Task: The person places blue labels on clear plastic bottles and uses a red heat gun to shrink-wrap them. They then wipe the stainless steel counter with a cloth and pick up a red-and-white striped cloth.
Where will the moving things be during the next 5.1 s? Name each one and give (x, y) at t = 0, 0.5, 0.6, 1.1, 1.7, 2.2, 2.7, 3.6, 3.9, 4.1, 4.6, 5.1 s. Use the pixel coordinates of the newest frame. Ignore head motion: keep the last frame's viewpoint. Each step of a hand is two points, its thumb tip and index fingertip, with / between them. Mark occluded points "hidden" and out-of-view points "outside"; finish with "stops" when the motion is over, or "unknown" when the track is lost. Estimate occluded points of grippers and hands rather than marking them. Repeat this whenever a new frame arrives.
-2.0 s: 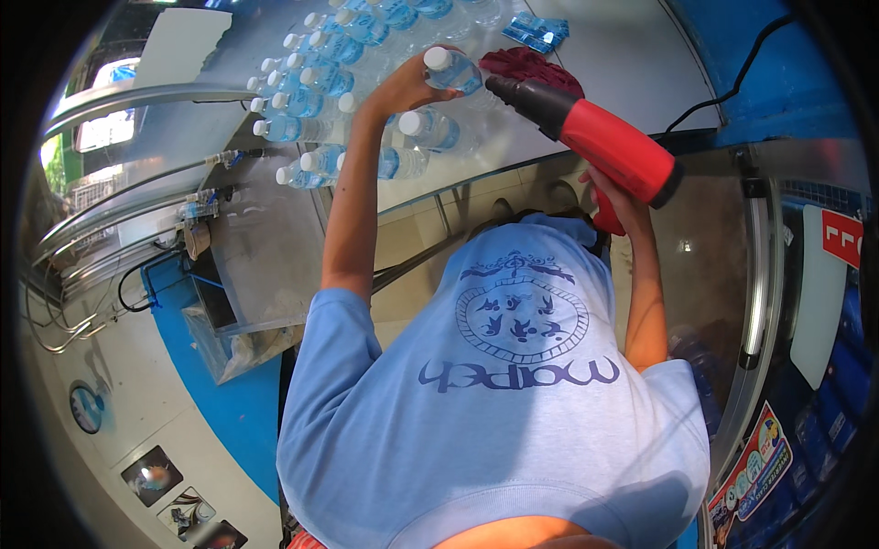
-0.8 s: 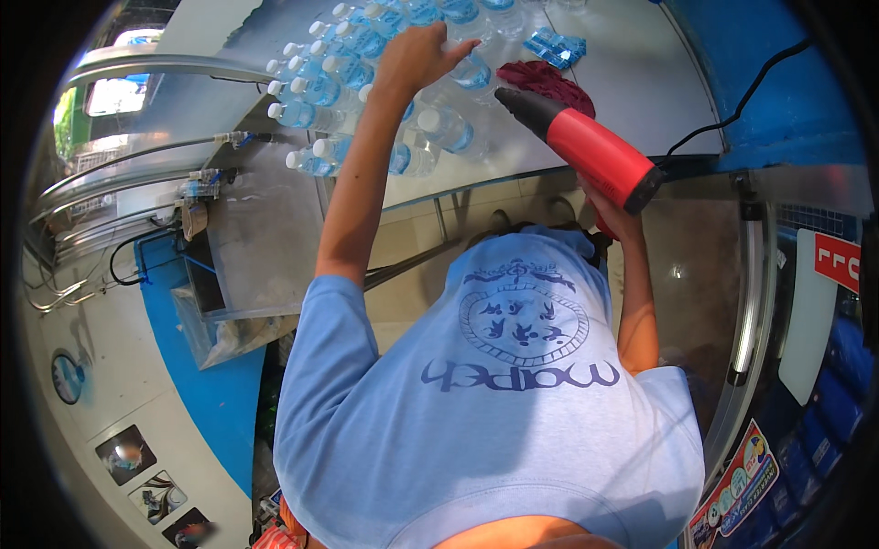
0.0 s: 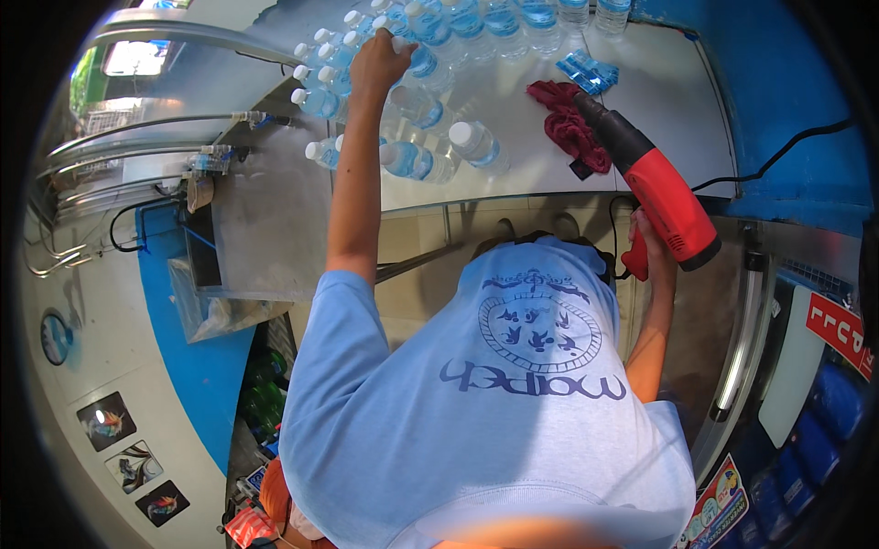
red and black heat gun: (655, 185) (642, 191) (642, 191) (634, 191) (619, 178) (632, 188) (615, 184) (654, 185) (652, 187) (652, 196) (624, 191) (610, 173)
clear bottle with blue label: (477, 144) (477, 144) (475, 143) (482, 133) (483, 135) (493, 119) (500, 117) (449, 49) stops
clear bottle with blue label: (419, 107) (419, 107) (419, 107) (419, 107) (419, 107) (419, 107) (419, 107) (422, 106) (449, 106) (486, 105) stops
left hand: (420, 50)/(388, 37) (503, 159)/(439, 125) (507, 161)/(458, 130) (485, 159)/(478, 117) (489, 156)/(484, 112) (499, 100)/(466, 93) (508, 105)/(473, 90) (418, 97)/(408, 74) (450, 103)/(440, 87) (491, 95)/(461, 80) (495, 127)/(475, 92) (494, 128)/(475, 94)
right hand: (639, 212)/(635, 214) (628, 216)/(625, 213) (627, 220)/(626, 217) (626, 227)/(625, 220) (618, 212)/(614, 207) (621, 220)/(620, 214) (611, 220)/(610, 213) (640, 211)/(635, 214) (639, 214)/(633, 216) (637, 225)/(632, 225) (612, 225)/(611, 222) (605, 206)/(602, 206)

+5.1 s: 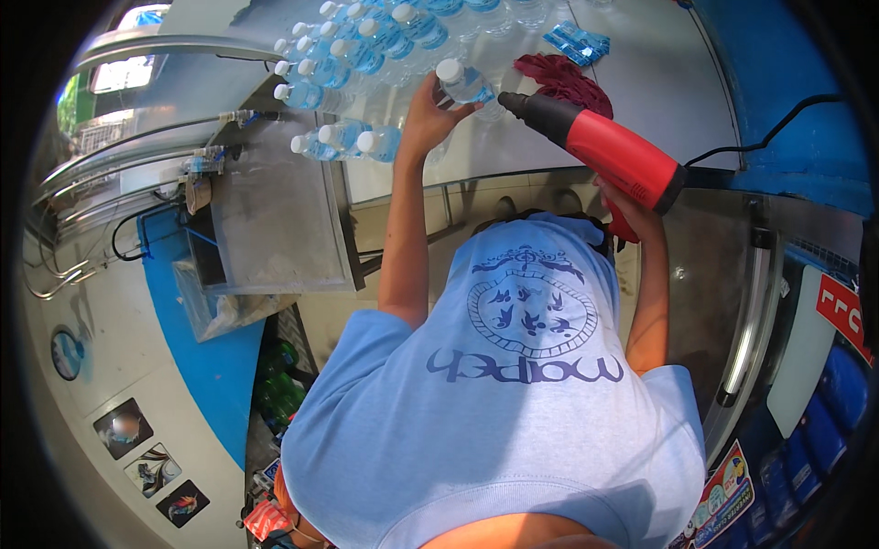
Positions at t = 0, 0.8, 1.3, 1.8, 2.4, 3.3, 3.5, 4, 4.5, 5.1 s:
red and black heat gun: (606, 147) (608, 151) (611, 157) (660, 155) (654, 147) (643, 171) (643, 170) (607, 149) (598, 144) (615, 155)
clear bottle with blue label: (467, 84) (472, 75) (477, 72) (466, 26) stops
clear bottle with blue label: (383, 143) (383, 143) (383, 143) (383, 143) (383, 143) (463, 116) (435, 130) (442, 129) (444, 130) (444, 122)
left hand: (481, 107)/(460, 73) (476, 55)/(443, 49) (483, 60)/(450, 46) (460, 12)/(424, 1) (402, 169)/(355, 158) (466, 146)/(463, 97) (449, 156)/(450, 109) (462, 152)/(448, 111) (461, 155)/(452, 114) (435, 116)/(421, 96)
right hand: (601, 181)/(599, 181) (597, 189)/(593, 185) (596, 189)/(595, 189) (646, 184)/(641, 187) (646, 177)/(638, 181) (634, 211)/(632, 203) (633, 206)/(632, 201) (608, 188)/(605, 179) (602, 180)/(598, 174) (606, 189)/(602, 182)

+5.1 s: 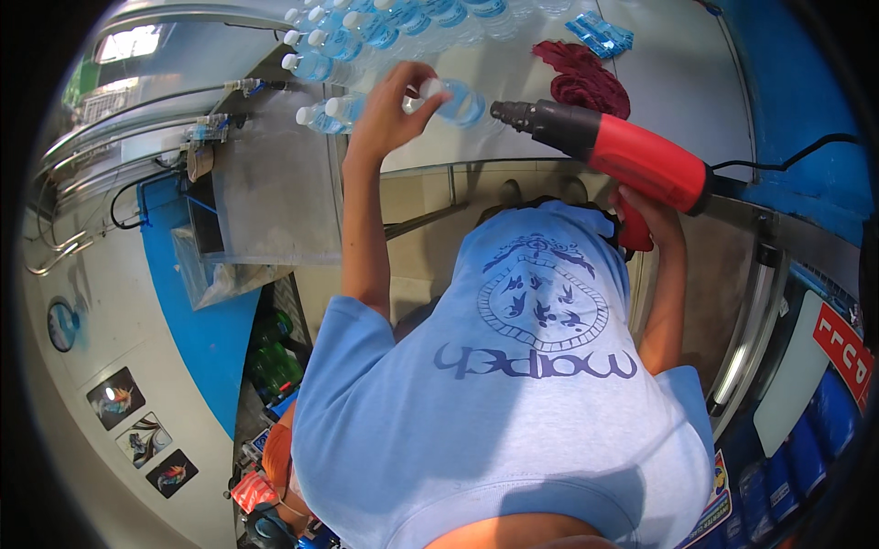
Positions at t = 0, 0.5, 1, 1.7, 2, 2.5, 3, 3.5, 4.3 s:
red and black heat gun: (629, 152) (615, 143) (656, 143) (716, 181) (711, 180) (635, 141) (615, 126) (550, 100) (544, 104)
clear bottle with blue label: (457, 103) (467, 81) (405, 53) outside outside stops
clear bottle with blue label: (350, 110) (350, 110) (350, 110) (350, 110) (350, 110) (356, 113) (400, 104) stops
left hand: (447, 96)/(434, 74) (472, 60)/(437, 56) (409, 38)/(377, 44) outside outside (393, 104)/(350, 115) (428, 122)/(410, 96) (421, 121)/(401, 93) (394, 103)/(390, 83)
right hand: (617, 185)/(612, 177) (607, 176)/(605, 173) (645, 176)/(642, 178) (696, 203)/(687, 205) (694, 205)/(685, 205) (629, 178)/(628, 178) (612, 165)/(610, 161) (559, 136)/(561, 130) (555, 138)/(553, 131)

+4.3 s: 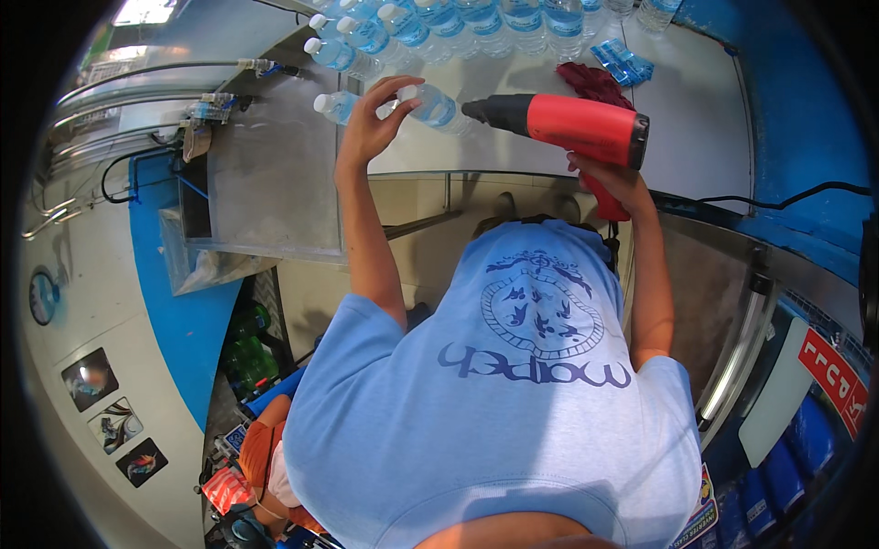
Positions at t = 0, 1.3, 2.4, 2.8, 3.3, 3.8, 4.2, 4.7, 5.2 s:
red and black heat gun: (566, 124) (651, 149) (646, 162) (648, 174) (577, 131) (571, 120) (571, 122) (568, 125) (597, 132)
clear bottle with blue label: (431, 107) (342, 69) (328, 83) stops
clear bottle with blue label: (339, 107) (339, 107) (365, 108) (426, 105) (422, 108) (423, 108) (418, 108) (417, 98) (409, 95)
left hand: (420, 102)/(418, 82) (345, 53)/(319, 64) (393, 111)/(375, 98) (439, 125)/(431, 97) (437, 124)/(425, 92) (436, 126)/(423, 97) (417, 102)/(417, 74) (424, 66)/(396, 70) (433, 86)/(395, 72)
right hand: (574, 157)/(571, 151) (641, 180)/(636, 183) (632, 192)/(628, 196) (635, 207)/(629, 205) (573, 168)/(571, 160) (569, 153)/(563, 147) (571, 153)/(566, 148) (563, 160)/(561, 152) (592, 166)/(590, 163)

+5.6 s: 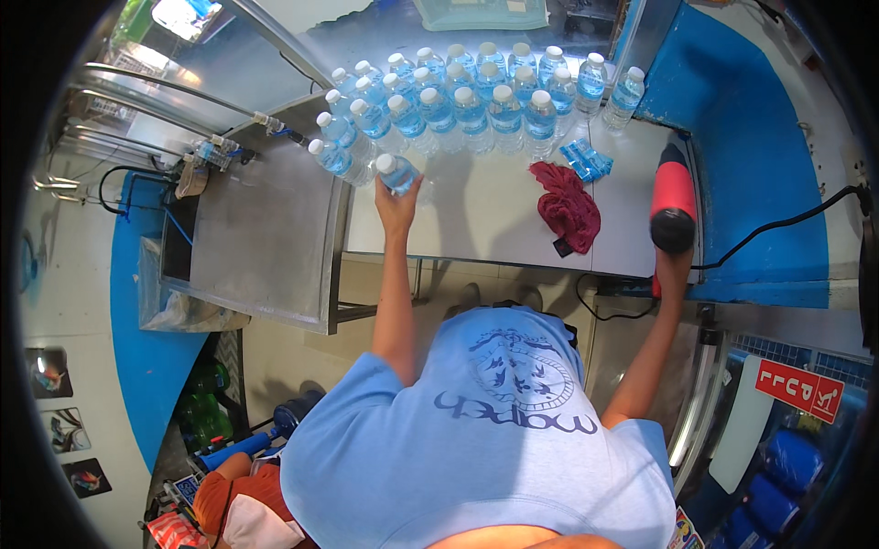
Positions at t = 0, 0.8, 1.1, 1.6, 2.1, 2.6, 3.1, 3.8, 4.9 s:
red and black heat gun: (673, 195) (646, 205) (588, 243) (527, 222) (528, 222) (567, 225) (687, 245) (702, 239) (663, 265)
clear bottle with blue label: (397, 174) (407, 149) (412, 176) (414, 181) (418, 179) (417, 178) (414, 176) (388, 163) (358, 152)
left hand: (421, 177)/(393, 163) (434, 151)/(412, 140) (417, 179)/(408, 163) (403, 182)/(417, 160) (425, 174)/(406, 160) (439, 185)/(416, 158) (432, 184)/(401, 168) (410, 168)/(380, 157) (397, 186)/(349, 187)
right hand: (658, 229)/(669, 214) (627, 246)/(630, 234) (577, 275)/(572, 275) (530, 251)/(525, 251) (532, 257)/(529, 256) (566, 258)/(562, 265) (664, 264)/(662, 260) (681, 254)/(674, 255) (628, 274)/(632, 275)

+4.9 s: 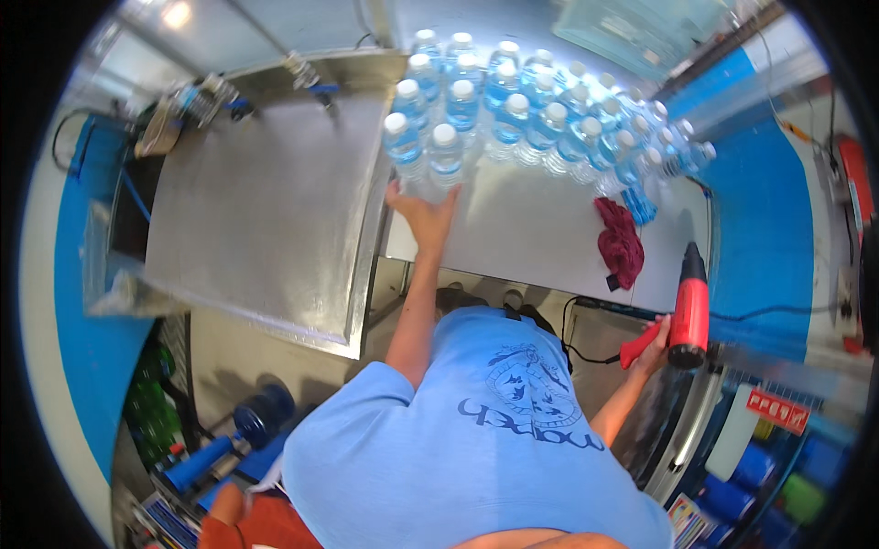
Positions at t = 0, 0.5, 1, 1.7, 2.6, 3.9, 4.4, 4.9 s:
red and black heat gun: (691, 310) (669, 258) (682, 230) stops
left hand: (452, 188)/(395, 177) (438, 180)/(391, 174) (616, 207)/(601, 167) (455, 184)/(423, 180) (452, 160)/(420, 150) (451, 49)/(424, 35) (546, 71)/(524, 47) (621, 102)/(604, 70)
right hand: (667, 316)/(664, 314) (655, 286)/(685, 268) (670, 256)/(694, 238) (659, 145)/(678, 141) (607, 178)/(627, 158) (624, 215)/(633, 195) stops

